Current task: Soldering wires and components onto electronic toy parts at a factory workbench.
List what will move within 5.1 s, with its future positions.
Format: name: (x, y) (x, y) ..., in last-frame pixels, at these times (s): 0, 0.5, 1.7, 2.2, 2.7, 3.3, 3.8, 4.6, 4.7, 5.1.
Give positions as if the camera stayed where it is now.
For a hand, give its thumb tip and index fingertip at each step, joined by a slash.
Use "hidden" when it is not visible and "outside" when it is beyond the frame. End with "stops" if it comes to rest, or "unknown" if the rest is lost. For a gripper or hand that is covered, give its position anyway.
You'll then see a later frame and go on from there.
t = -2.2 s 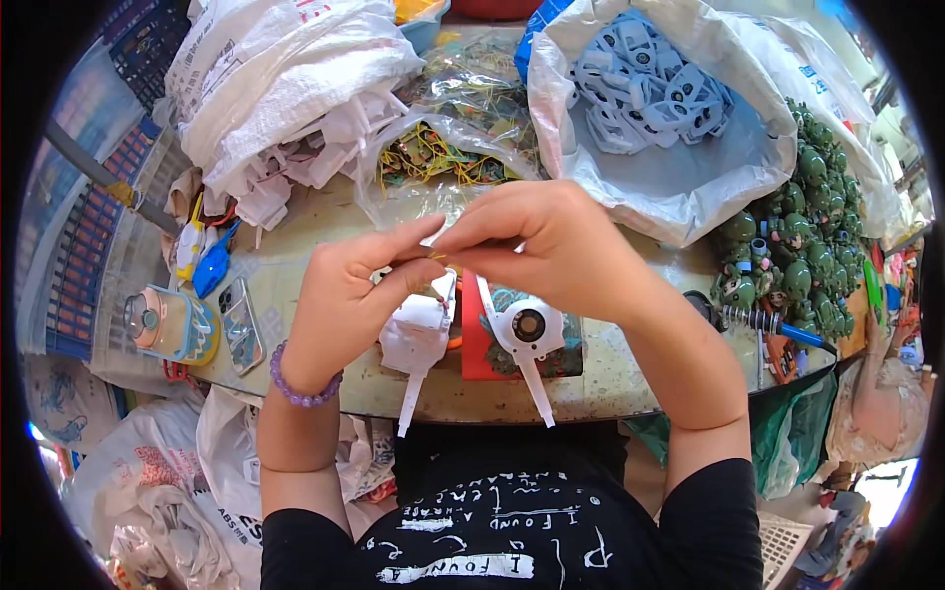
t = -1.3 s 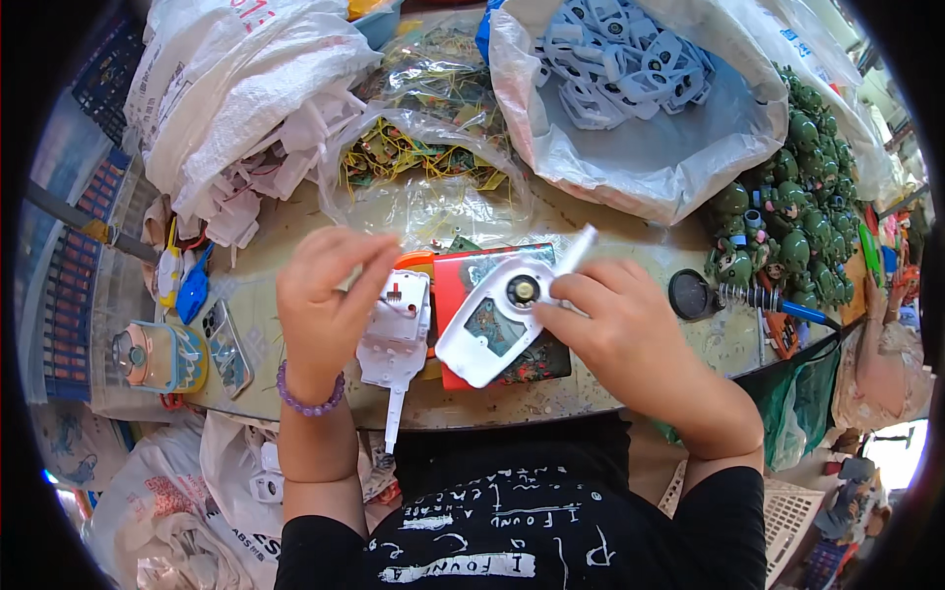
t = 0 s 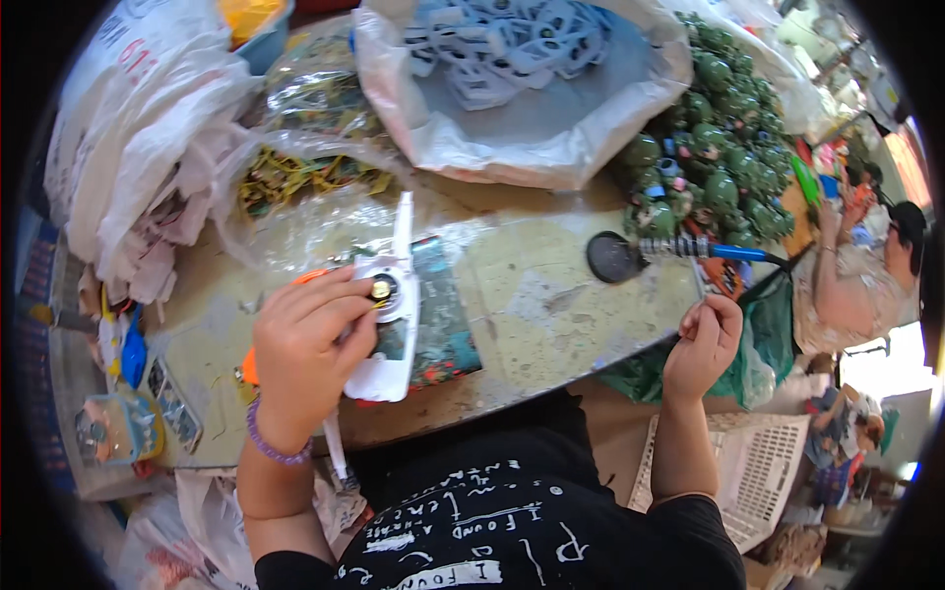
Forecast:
blue and black soldering iron: (712, 249) (723, 247) (352, 366) (367, 363) (378, 361) (467, 347) (564, 324) (556, 313) (545, 318) (515, 330)
right hand: (702, 306)/(705, 297) (750, 232)/(741, 234) (554, 426)/(559, 370) (554, 417)/(562, 367) (552, 415)/(560, 369) (590, 369)/(596, 351) (642, 337)/(642, 321) (631, 332)/(625, 318) (622, 338)/(619, 319) (567, 358)/(581, 330)

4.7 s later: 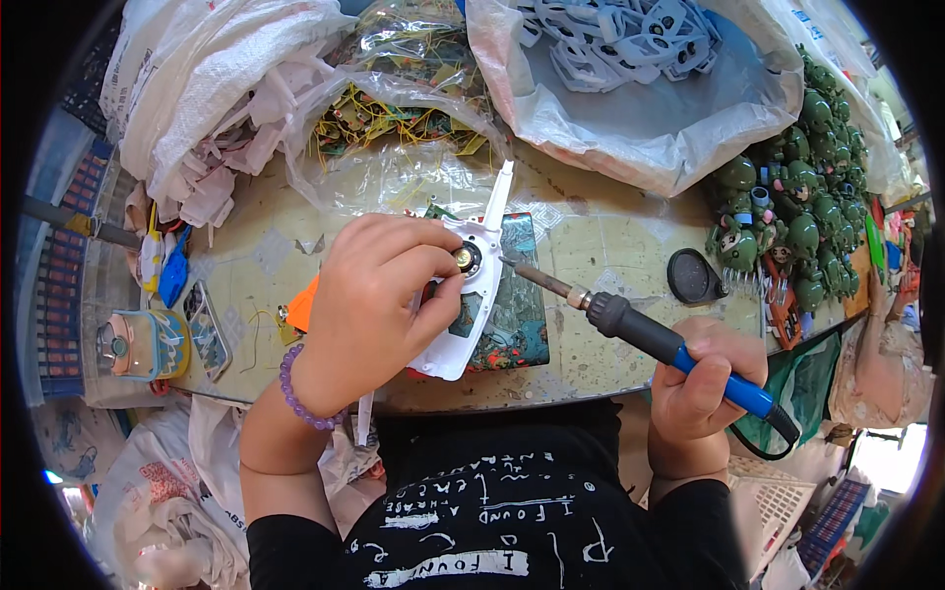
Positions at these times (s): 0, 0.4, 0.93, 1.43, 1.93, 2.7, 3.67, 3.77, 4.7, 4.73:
white toy front shell with speaker: (461, 292) (465, 295) (468, 294) (468, 294) (465, 293) hidden (460, 291) (460, 291) (385, 298) (389, 295)
white toy back shell with antenna: (365, 406) (365, 406) hidden hidden hidden hidden (369, 319) (364, 317) (356, 300) (359, 297)
blue and black soldering iron: (657, 339) (630, 351) (635, 345) (636, 349) (643, 363) (850, 347) (767, 261) stops
right hand: (702, 369)/(697, 346) (641, 375)/(662, 349) (632, 365)/(654, 346) (627, 373)/(649, 349) (644, 388)/(653, 365) (877, 344)/(866, 345) (555, 257)/(565, 221) (509, 188)/(526, 152) (389, 437)/(362, 430) (395, 436)/(369, 428)

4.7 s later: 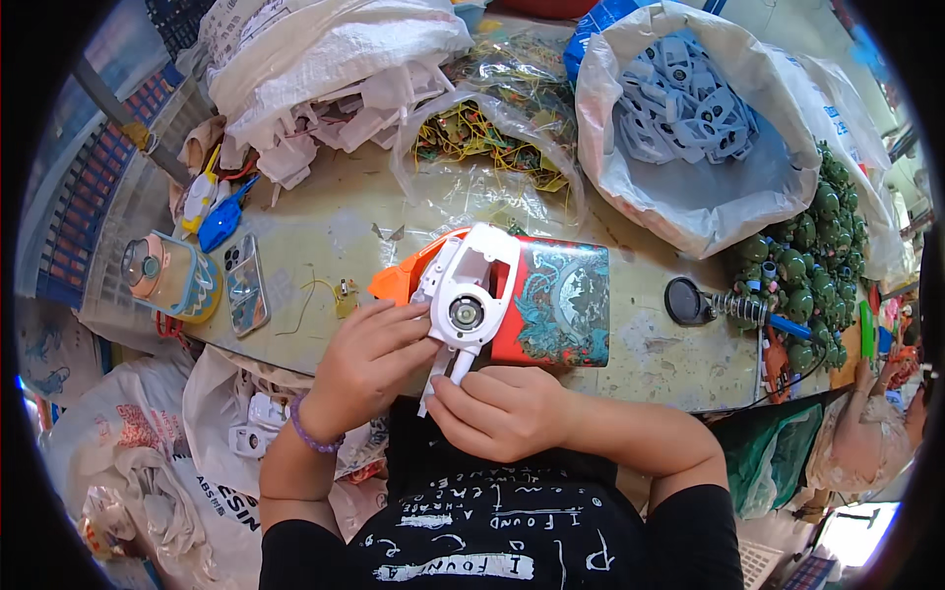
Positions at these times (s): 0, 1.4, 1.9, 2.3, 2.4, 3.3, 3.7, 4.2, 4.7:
white toy front shell with speaker: (475, 289) (265, 415) hidden hidden hidden hidden hidden hidden hidden
white toy back shell with antenna: (439, 288) (256, 416) hidden hidden hidden hidden hidden hidden hidden
white toy back shell with antenna: hidden hidden (344, 129) (271, 193) (272, 196) (436, 312) (436, 310) (370, 279) (399, 326)
small circuit board with yellow wires: hidden hidden hidden hidden hidden (557, 300) (542, 292) (564, 280) (572, 276)
left hand: (416, 356)/(429, 339) (265, 404)/(267, 426) (348, 152)/(335, 132) (237, 169)/(245, 166) (227, 163)/(241, 156) (455, 232)/(464, 229) (443, 230)/(454, 225) (349, 176)/(366, 191) (364, 208)/(380, 232)
right hand: (455, 416)/(438, 401) (563, 411)/(567, 397) (588, 404)/(595, 391) (595, 217)/(594, 207) (560, 198)/(557, 193) (584, 325)/(587, 303) (522, 315)/(548, 286) (579, 269)/(566, 255) (504, 327)/(502, 300)

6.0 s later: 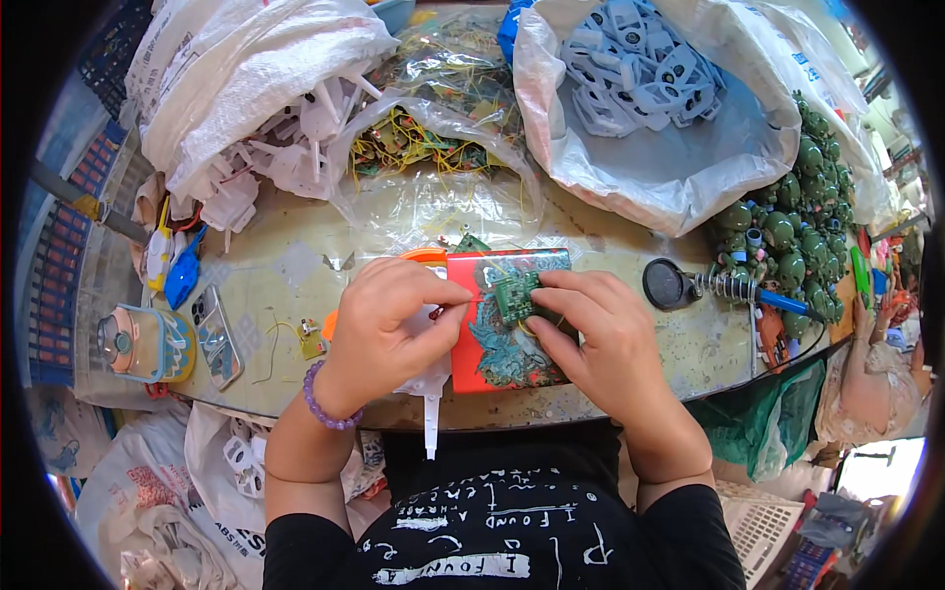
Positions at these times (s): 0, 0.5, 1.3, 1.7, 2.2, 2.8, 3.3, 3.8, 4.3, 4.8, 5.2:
blue and black soldering iron: (758, 295) (758, 295) (758, 295) (759, 297) (807, 384) (589, 447) (581, 442) (578, 443) (582, 448) (573, 446) (570, 447)
white toy back shell with antenna: (424, 357) (433, 363) (439, 362) (437, 385) stops
left hand: (451, 307)/(456, 296) (458, 319)/(464, 305) (466, 330)/(471, 321) stops
right hand: (540, 324)/(545, 297) (497, 320)/(496, 302) (691, 319)/(700, 305) (775, 298)/(772, 293) (821, 411)/(823, 402) (567, 508)/(595, 480) (559, 505)/(585, 477) (556, 503)/(580, 475) (561, 507)/(585, 481) (552, 503)/(576, 479) (549, 504)/(572, 480)

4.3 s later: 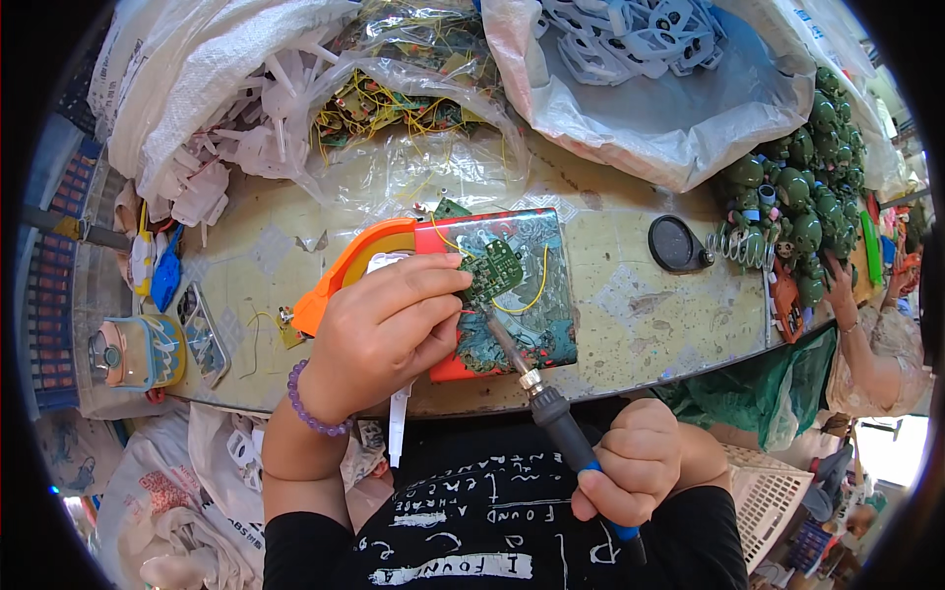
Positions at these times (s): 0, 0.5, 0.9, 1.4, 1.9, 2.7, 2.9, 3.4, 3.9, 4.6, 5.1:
blue and black soldering iron: (576, 445) (566, 442) (563, 443) (577, 442) (613, 432) (653, 429) (638, 436) (627, 440) (619, 438) (611, 434) (610, 446)
small circuit board with yellow wires: (492, 273) (490, 272) (491, 272) (492, 273) (473, 271) (483, 288) stops
left hand: (445, 309)/(451, 304) (443, 310)/(449, 304) (446, 312)/(451, 304) (446, 312)/(451, 304) (438, 313)/(445, 295) (447, 327)/(455, 312) (442, 328)/(450, 313) (443, 332)/(446, 321) (440, 331)/(447, 319) (444, 332)/(451, 316) (440, 335)/(444, 325)
right hand: (556, 505)/(581, 479) (546, 500)/(571, 476) (543, 500)/(567, 478) (558, 508)/(578, 478) (590, 494)/(624, 464) (665, 494)/(680, 448) (623, 499)/(661, 459) (596, 495)/(625, 460) (581, 494)/(611, 461) (578, 488)/(603, 455) (582, 506)/(609, 475)

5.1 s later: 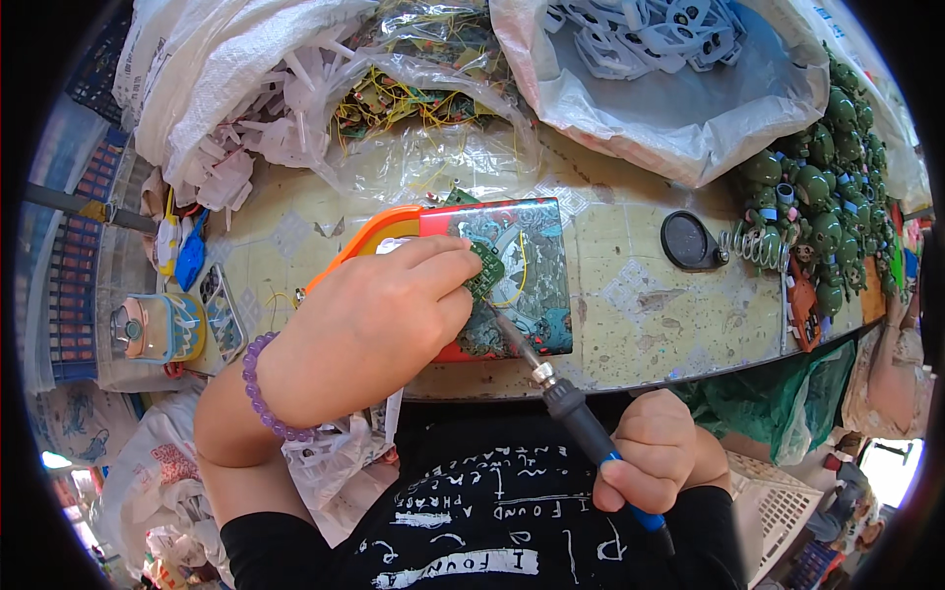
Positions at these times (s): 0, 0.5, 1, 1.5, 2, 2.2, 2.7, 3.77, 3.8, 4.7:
blue and black soldering iron: (594, 437) (850, 320) (809, 254) (800, 263) stops
small circuit board with yellow wires: (483, 268) (480, 267) (480, 267) (466, 258) (439, 241) (456, 233) (451, 232) (448, 232) (447, 232) (403, 201)
white toy front shell with speaker: hidden hidden hidden hidden (609, 54) (650, 44) (576, 134) (535, 267) (527, 297) (527, 297)
left hand: (442, 317)/(447, 306) (445, 311)/(448, 297) (437, 303)/(440, 290) (439, 296)/(439, 281) (427, 258)/(422, 244) (428, 250)/(426, 241) (418, 239)/(439, 225) (405, 239)/(428, 226) (403, 239)/(427, 226) (395, 218)/(389, 168)
right hand: (572, 500)/(599, 469) (859, 352)/(860, 339) (829, 226)/(816, 242) (648, 169)/(657, 172) (620, 46)/(621, 44) outside (584, 120)/(553, 100) (534, 215)/(542, 143) (516, 207)/(514, 129) (445, 211)/(455, 187)

